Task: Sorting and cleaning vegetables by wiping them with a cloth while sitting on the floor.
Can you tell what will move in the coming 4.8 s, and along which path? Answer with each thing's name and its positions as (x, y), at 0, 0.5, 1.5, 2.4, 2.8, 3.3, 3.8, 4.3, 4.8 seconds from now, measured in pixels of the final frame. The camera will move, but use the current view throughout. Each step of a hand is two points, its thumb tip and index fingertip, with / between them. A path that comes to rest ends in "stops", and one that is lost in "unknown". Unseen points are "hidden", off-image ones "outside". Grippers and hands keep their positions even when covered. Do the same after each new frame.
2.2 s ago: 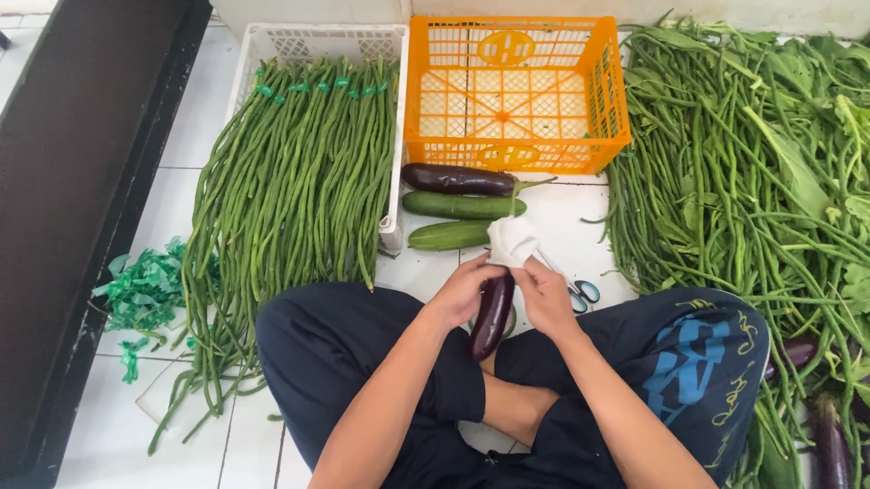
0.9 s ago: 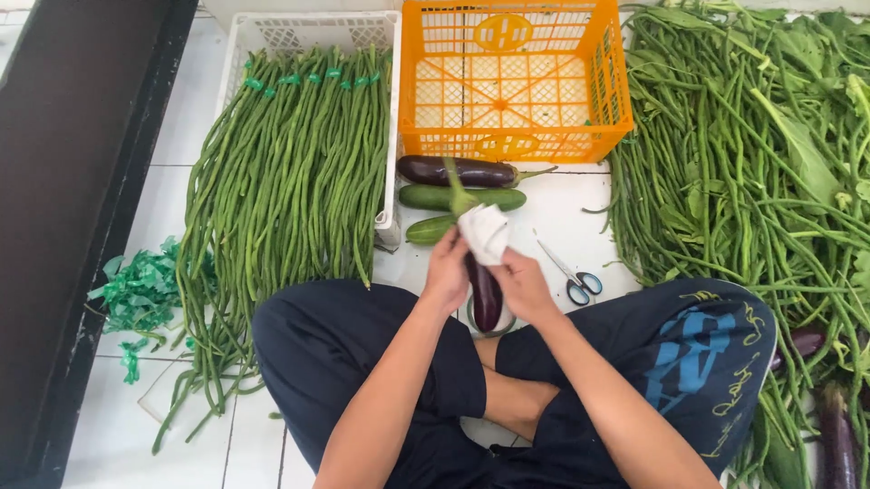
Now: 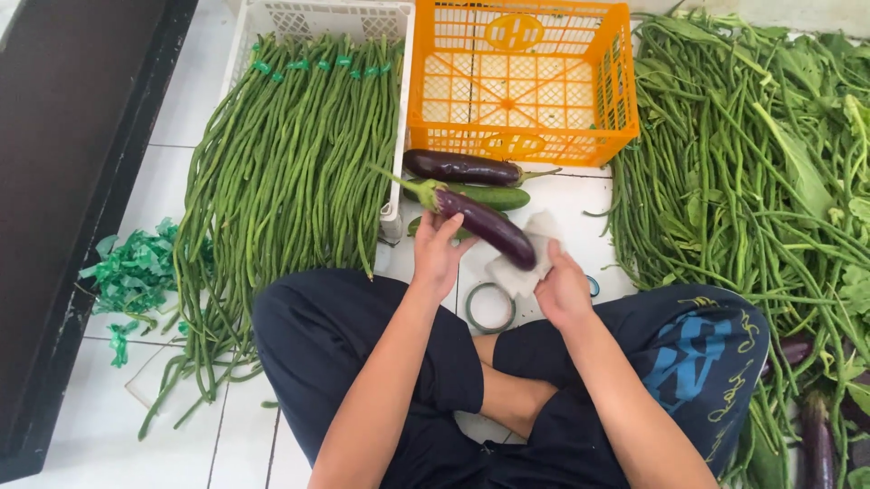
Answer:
purple eggplant with green stem: (480, 223) (502, 231) (482, 229) (485, 226) (503, 228) (497, 236) (490, 230) (509, 233) (494, 239)
white wiping cloth: (525, 262) (549, 225) (519, 230) (530, 224) (551, 246) (522, 229) (524, 225) (551, 249) (516, 230)
left hand: (462, 213)/(450, 193) (497, 247)/(489, 218) (465, 225)/(457, 217) (458, 217)/(459, 201) (450, 215)/(456, 210) (498, 240)/(486, 217) (482, 231)/(474, 207) (463, 222)/(458, 211) (501, 246)/(477, 224)
right hand: (550, 241)/(539, 234) (540, 248)/(535, 263) (515, 251)/(508, 240) (538, 242)/(534, 261) (572, 232)/(561, 228) (522, 255)/(516, 272) (534, 244)/(523, 253) (577, 230)/(571, 229) (518, 253)/(515, 275)

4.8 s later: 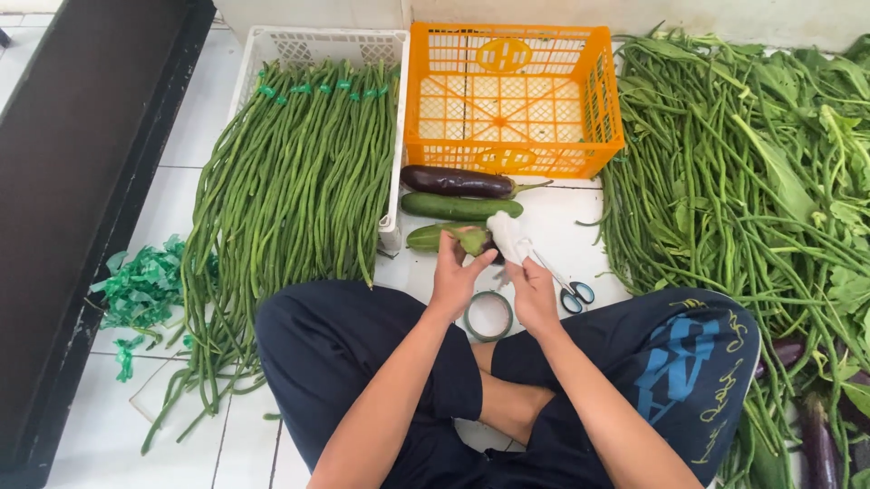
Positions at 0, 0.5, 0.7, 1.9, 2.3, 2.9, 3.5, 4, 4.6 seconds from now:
purple eggplant with green stem: (489, 246) (478, 235) (486, 230) (482, 234) (494, 234) (493, 253) (485, 227) (508, 233) (496, 249)
white wiping cloth: (510, 238) (511, 232) (547, 230) (516, 232) (546, 241) (513, 234) (552, 230) (529, 255) (518, 235)
left hand: (496, 253)/(472, 232) (473, 236)/(456, 209) (456, 228)/(443, 206) (470, 234)/(459, 215) (461, 226)/(452, 213) (499, 260)/(481, 222) (457, 230)/(442, 206) (461, 229)/(460, 208) (504, 259)/(491, 236)
right hand: (512, 259)/(510, 281) (520, 252)/(513, 254) (551, 245)/(541, 250) (525, 251)/(520, 262) (558, 241)/(550, 250) (513, 257)/(503, 268) (551, 241)/(543, 248) (564, 232)/(539, 220) (522, 262)/(519, 279)

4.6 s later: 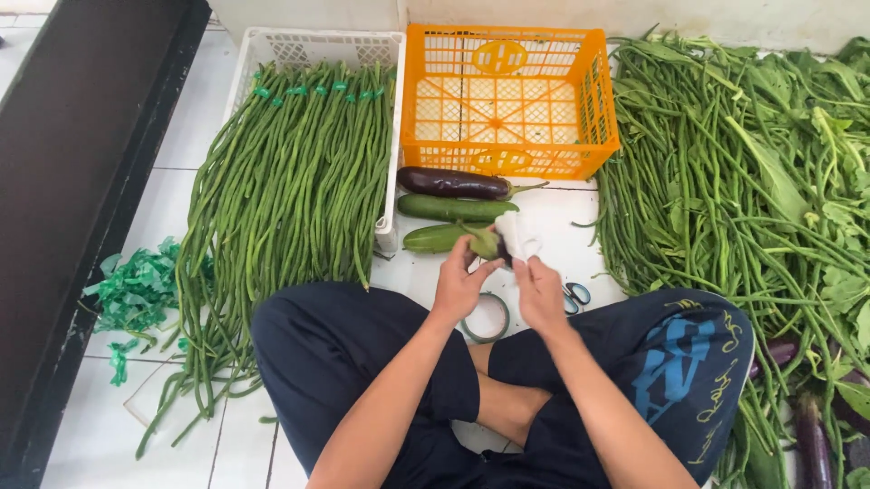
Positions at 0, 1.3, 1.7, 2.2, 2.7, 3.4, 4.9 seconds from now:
purple eggplant with green stem: (493, 249) (489, 236) (493, 245) (496, 234) (488, 241) (500, 248) (483, 278)
white wiping cloth: (515, 235) (543, 228) (509, 237) (547, 239) (534, 240) hidden (518, 223)
left hand: (502, 259)/(489, 235) (475, 237)/(461, 210) (497, 257)/(482, 217) (473, 236)/(460, 210) (492, 254)/(477, 223) (486, 248)/(473, 219) (501, 262)/(483, 221)
right hand: (520, 261)/(517, 278) (537, 246)/(536, 268) (512, 256)/(498, 247) (566, 236)/(550, 235) (527, 250)/(527, 268) (537, 243)/(537, 264) (507, 246)/(504, 255)

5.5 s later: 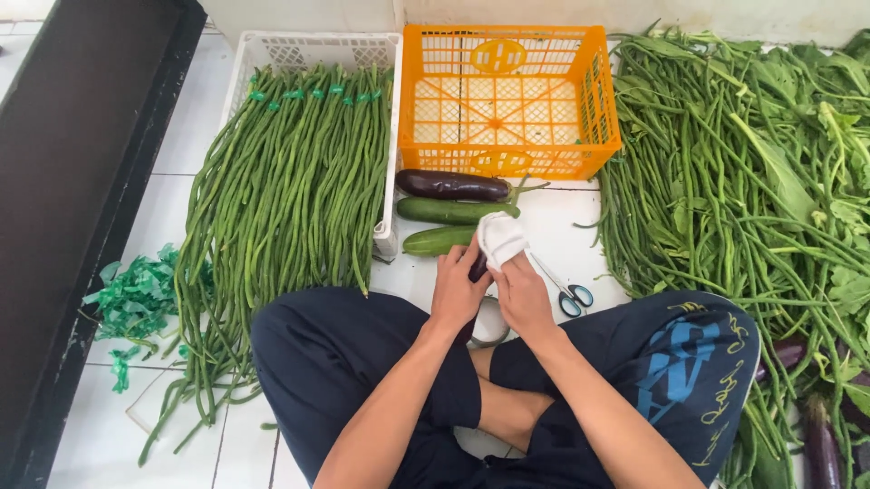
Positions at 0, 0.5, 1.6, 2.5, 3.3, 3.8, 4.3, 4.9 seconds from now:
purple eggplant with green stem: (480, 276) (488, 282) (496, 291) (498, 287) (502, 289) (496, 280) (504, 300) (501, 307)
white wiping cloth: (502, 239) (574, 232) (581, 225) (563, 240) (557, 244) (542, 223) (572, 227) (610, 224)
left hand: (493, 270)/(482, 236) (505, 267)/(494, 242) (522, 285)/(509, 255) (510, 267)/(503, 251) (523, 302)/(506, 253) (511, 286)/(501, 252) (520, 293)/(516, 267) (516, 299)/(520, 276)
right hand: (488, 263)/(489, 267) (597, 233)/(581, 223) (596, 227)/(580, 217) (587, 234)/(570, 226) (574, 238)/(555, 227) (546, 250)/(531, 246) (596, 240)/(582, 229) (636, 222)/(620, 216)

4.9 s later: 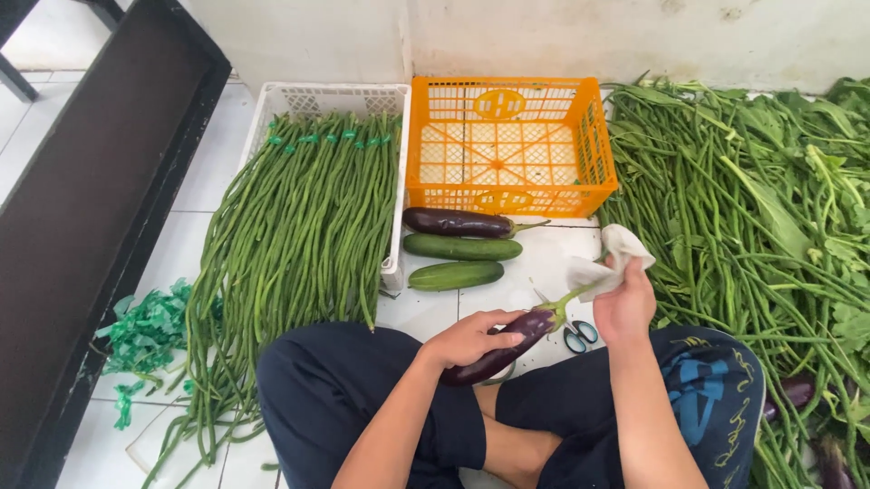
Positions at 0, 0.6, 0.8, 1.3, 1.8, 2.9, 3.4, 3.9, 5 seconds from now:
purple eggplant with green stem: (506, 342) (502, 336) (497, 327) (491, 319) (489, 308) (497, 309) (470, 288) (495, 312) (488, 326)
white wiping cloth: (610, 261) (591, 259) (553, 256) (555, 264) (520, 263) (552, 263) (500, 293) (525, 269) (515, 271)
left hand: (520, 334)/(523, 312) (516, 324)/(516, 302) (514, 315)/(508, 292) (508, 308)/(496, 284) (504, 307)/(490, 281) (502, 324)/(500, 290) (482, 293)/(466, 268) (513, 317)/(503, 284) (502, 308)/(489, 286)
right hand: (635, 258)/(619, 253) (610, 263)/(597, 259) (551, 283)/(543, 275) (571, 270)/(556, 266) (534, 284)/(523, 282) (541, 290)/(543, 278) (514, 299)/(506, 305) (523, 283)/(516, 293) (514, 285)/(504, 284)

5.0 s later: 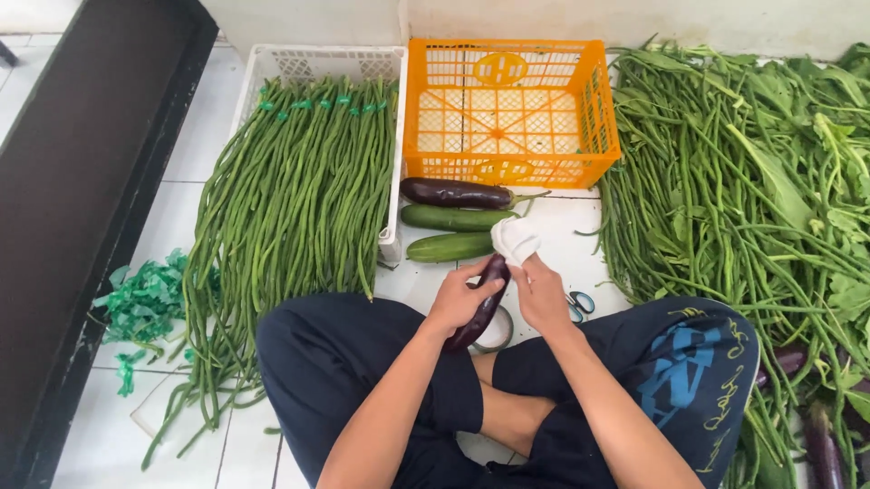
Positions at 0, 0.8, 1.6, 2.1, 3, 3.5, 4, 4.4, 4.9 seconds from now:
purple eggplant with green stem: (485, 296) (500, 298) (501, 310) (493, 295) (489, 291) (468, 271) (465, 267) (443, 252) (491, 282)
white wiping cloth: (514, 240) (545, 234) (571, 240) (551, 236) (516, 243) (514, 252) (482, 262) (479, 300) (533, 261)
left hand: (500, 278)/(487, 257) (516, 289)/(509, 263) (517, 303)/(518, 279) (504, 284)/(505, 267) (508, 289)/(491, 253) (478, 252)/(461, 232) (457, 243)/(449, 230) (425, 237)/(413, 229) (499, 266)/(486, 240)
right hand: (512, 255)/(502, 254) (541, 253)/(540, 275) (607, 233)/(579, 226) (564, 251)/(552, 255) (514, 260)/(505, 261) (538, 252)/(520, 255) (483, 283)/(479, 292) (483, 321)/(482, 343) (549, 272)/(541, 268)

